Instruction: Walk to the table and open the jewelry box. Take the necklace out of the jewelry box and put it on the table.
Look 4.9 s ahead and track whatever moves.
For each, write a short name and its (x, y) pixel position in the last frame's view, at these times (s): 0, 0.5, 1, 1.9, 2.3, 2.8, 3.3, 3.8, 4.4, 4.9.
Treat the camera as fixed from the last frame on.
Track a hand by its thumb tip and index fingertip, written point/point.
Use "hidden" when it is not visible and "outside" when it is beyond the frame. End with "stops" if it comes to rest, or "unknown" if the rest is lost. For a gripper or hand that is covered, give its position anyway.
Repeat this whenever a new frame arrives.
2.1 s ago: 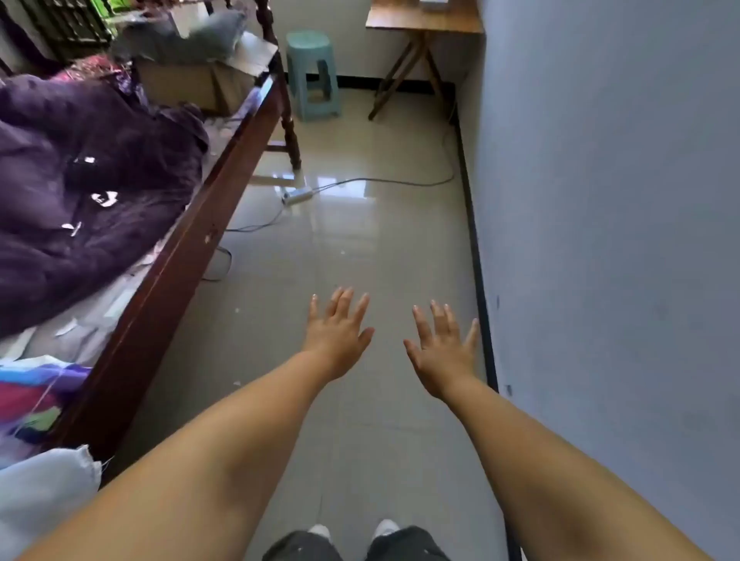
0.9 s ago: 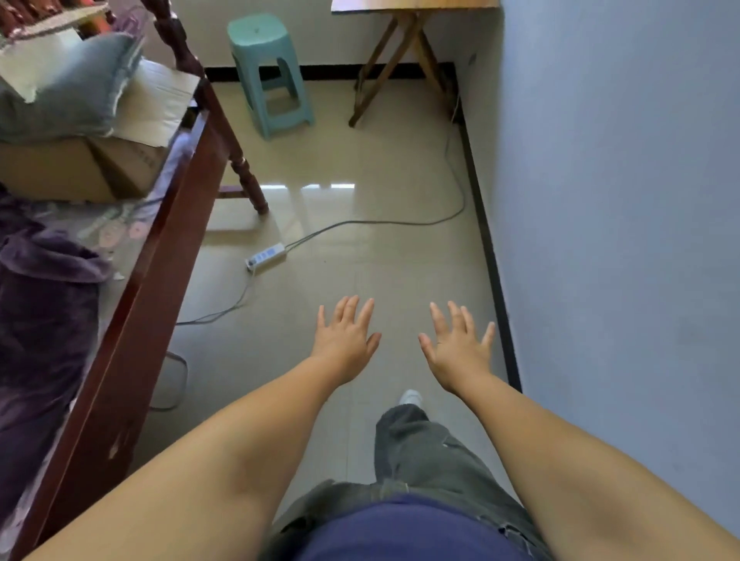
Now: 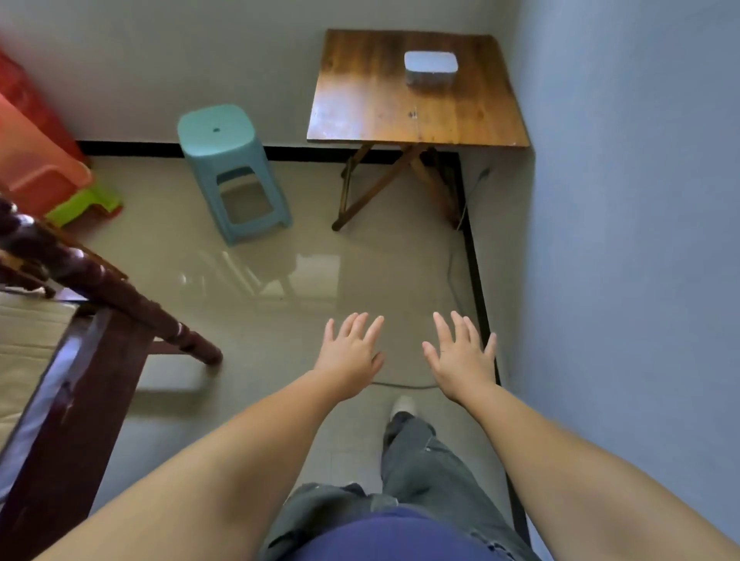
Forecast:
clear jewelry box with white lid: (430, 67) (430, 67) (430, 67) (430, 70) (430, 59) (427, 70) (425, 58) (425, 57) (420, 44) (420, 44)
silver necklace with pale blue pendant: hidden hidden hidden hidden (411, 67) (411, 67) hidden hidden (396, 31) (364, 90)
left hand: (382, 346)/(377, 311) (398, 174)/(389, 157) (398, 83)/(388, 77) (398, 57)/(404, 75) (405, 68)/(405, 72) (399, 77)/(401, 74) (399, 74)/(399, 72) (401, 74)/(399, 74) (389, 40)/(390, 49) (367, 80)/(358, 80)
right hand: (429, 339)/(439, 310) (427, 164)/(432, 151) (426, 85)/(434, 75) (431, 85)/(423, 69) (436, 32)/(436, 30) (443, 56)/(442, 52) (412, 70)/(405, 76) (406, 76)/(405, 79) (402, 21)/(401, 21) (368, 110)/(369, 111)

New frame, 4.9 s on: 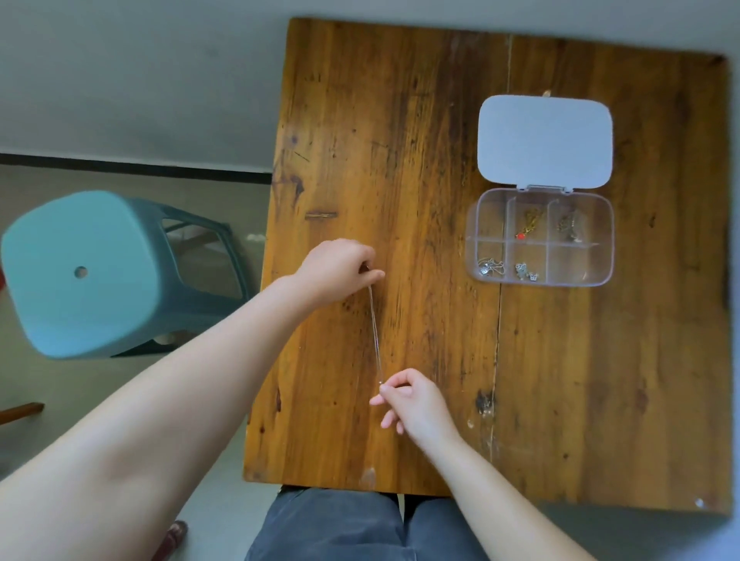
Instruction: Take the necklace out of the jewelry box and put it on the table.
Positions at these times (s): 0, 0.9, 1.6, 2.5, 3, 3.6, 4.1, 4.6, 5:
silver necklace with pale blue pendant: (376, 330) (378, 308) stops
gold necklace with red pendant: (527, 226) (516, 234) (546, 235) (422, 337) (410, 290) stops
thin necklace with flower pendant: (569, 227) (569, 227) (569, 227) (569, 227) (572, 228) (613, 256) (493, 362) (470, 348) (497, 346)
left hand: (383, 272)/(362, 276) (483, 277)/(477, 269) (515, 267)/(515, 223) (435, 280)/(424, 267) (493, 274)/(479, 272) (544, 277)/(553, 240) (475, 289)/(451, 308) (461, 283)/(456, 254) (479, 273)/(474, 251)
right hand: (383, 383)/(383, 387) (531, 244)/(521, 227) (551, 224)/(549, 230) (433, 374)/(433, 396) (604, 233)/(570, 221) (585, 253)/(579, 252) (488, 395)/(485, 393) (485, 357)/(484, 355) (498, 266)/(483, 262)

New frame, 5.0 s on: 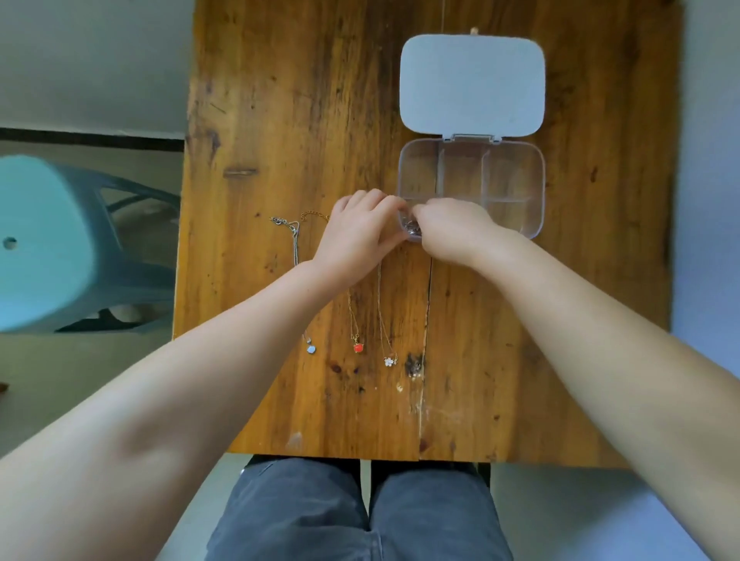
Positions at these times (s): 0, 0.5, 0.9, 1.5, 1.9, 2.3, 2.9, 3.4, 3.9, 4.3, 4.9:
silver necklace with round white pendant: (413, 227) (424, 221) (494, 263) (457, 317) (457, 332) stops
fine silver necklace with small crystal pendant: (458, 230) (458, 230) (458, 230) (458, 230) (452, 229) (444, 238) (539, 196) (582, 284) (598, 310) (540, 329) (527, 307)
left hand: (404, 231)/(399, 208) (409, 231)/(406, 199) (481, 233)/(459, 264) (459, 268)/(460, 258) (422, 236)/(419, 230) (423, 233)/(419, 234) (546, 166)/(586, 191) (564, 256)/(596, 267) (538, 253)/(552, 276) (525, 252)/(538, 258) (312, 322)/(318, 327)
right hand: (425, 224)/(414, 222) (425, 221)/(419, 223) (536, 281)/(531, 277) (471, 367)/(473, 356) (466, 211)/(451, 203) (448, 236)/(443, 237) (578, 244)/(523, 251) (588, 296)/(591, 281) (600, 336)/(599, 338) (537, 379)/(538, 380) (437, 297)/(426, 308)

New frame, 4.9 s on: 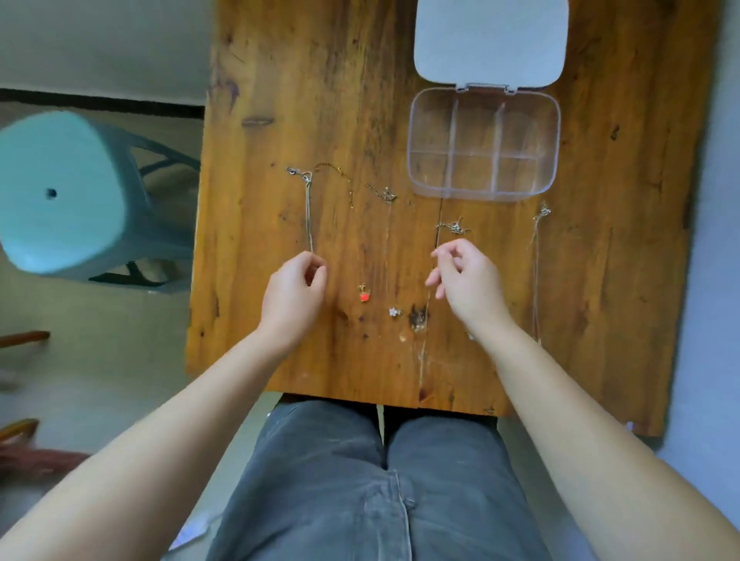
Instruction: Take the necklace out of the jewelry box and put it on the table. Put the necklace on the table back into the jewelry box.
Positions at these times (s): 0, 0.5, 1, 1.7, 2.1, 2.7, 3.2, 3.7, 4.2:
silver necklace with pale blue pendant: (309, 220) (310, 219) (366, 159) (433, 127) stops
gold necklace with red pendant: (354, 229) (354, 229) (354, 229) (354, 229) (354, 229) (353, 229) (342, 215) (412, 174) (479, 134)
silver necklace with round white pendant: (453, 230) (453, 230) (453, 230) (453, 230) (453, 230) (453, 230) (453, 230) (453, 230) (476, 273)
left hand: (322, 266)/(327, 272) (315, 284)/(311, 283) (306, 168)/(308, 171) (391, 239)/(375, 239) (357, 293)/(355, 297) (347, 303)/(334, 289) (298, 200)/(300, 208) (477, 102)/(478, 110) (453, 237)/(452, 221)
right hand: (445, 249)/(432, 258) (329, 260)/(310, 252) (426, 149)/(415, 156) (425, 194)/(409, 196) (380, 260)/(365, 258) (358, 283)/(356, 276) (382, 228)/(382, 237) (496, 109)/(482, 109) (490, 276)/(484, 263)

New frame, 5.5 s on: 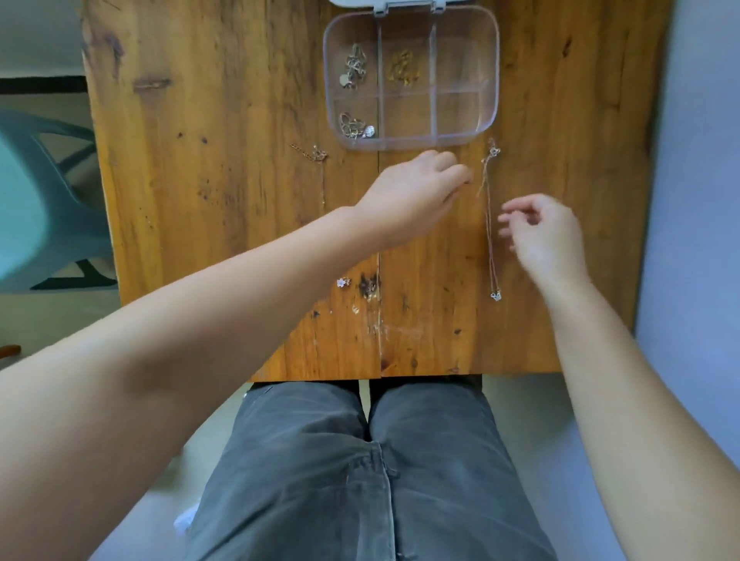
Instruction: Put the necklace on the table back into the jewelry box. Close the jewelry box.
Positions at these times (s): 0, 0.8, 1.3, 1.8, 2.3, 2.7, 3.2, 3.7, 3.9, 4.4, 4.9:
clear jewelry box with white lid: (412, 64) (412, 64) (412, 64) (412, 64) (412, 64) (412, 64) (412, 64) (412, 64) (412, 64) (400, 34) (410, 73)
thin necklace with flower pendant: (323, 191) (323, 191) (323, 191) (323, 191) (323, 191) (320, 221) (378, 234) (579, 239) (589, 231) (578, 239) (578, 239)
fine silver necklace with small crystal pendant: (489, 220) (459, 186) (434, 75) (416, 72) (416, 126) stops
left hand: (449, 183)/(465, 166) (444, 137)/(454, 142) (423, 60)/(430, 62) (363, 38)/(363, 41) (325, 90)/(337, 82) (305, 154)/(306, 143) (371, 154)/(368, 153) (580, 165)/(582, 168) (582, 162)/(586, 154) outside (314, 54)/(335, 19)
right hand: (519, 212)/(500, 207) (481, 211)/(476, 206) (448, 85)/(438, 53) (460, 83)/(442, 85) (442, 119)/(427, 105) (343, 282)/(354, 265) (403, 276)/(403, 268) (555, 292)/(554, 285) (581, 270)/(579, 262) outside (501, 47)/(478, 11)

